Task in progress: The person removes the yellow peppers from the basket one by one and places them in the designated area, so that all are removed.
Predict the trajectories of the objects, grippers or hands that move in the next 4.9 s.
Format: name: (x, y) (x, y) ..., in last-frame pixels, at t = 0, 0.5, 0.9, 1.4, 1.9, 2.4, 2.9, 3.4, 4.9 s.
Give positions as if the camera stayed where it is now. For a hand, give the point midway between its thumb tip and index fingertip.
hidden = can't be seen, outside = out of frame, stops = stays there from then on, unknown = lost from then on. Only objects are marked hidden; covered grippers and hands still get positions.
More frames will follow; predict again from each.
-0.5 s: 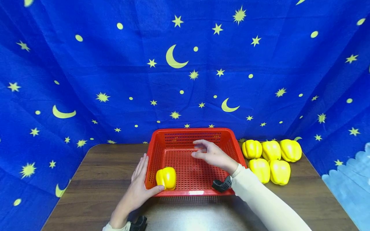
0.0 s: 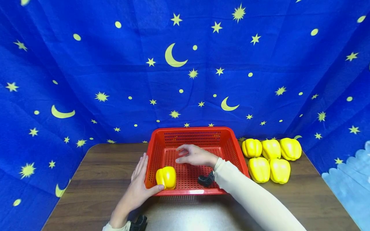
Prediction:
yellow bell pepper: (166, 177) (166, 177) (166, 177) (167, 177) (167, 173) (172, 166) (183, 162) (195, 162) (240, 160)
right hand: (174, 156) (167, 164) (164, 171) (164, 177) (164, 172) (170, 163) (181, 158) (194, 158) (243, 155)

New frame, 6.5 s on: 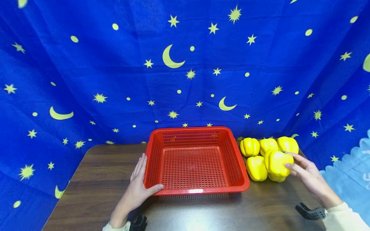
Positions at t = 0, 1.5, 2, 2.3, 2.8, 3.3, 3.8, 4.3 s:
yellow bell pepper: (279, 163) hidden hidden hidden (299, 170) stops

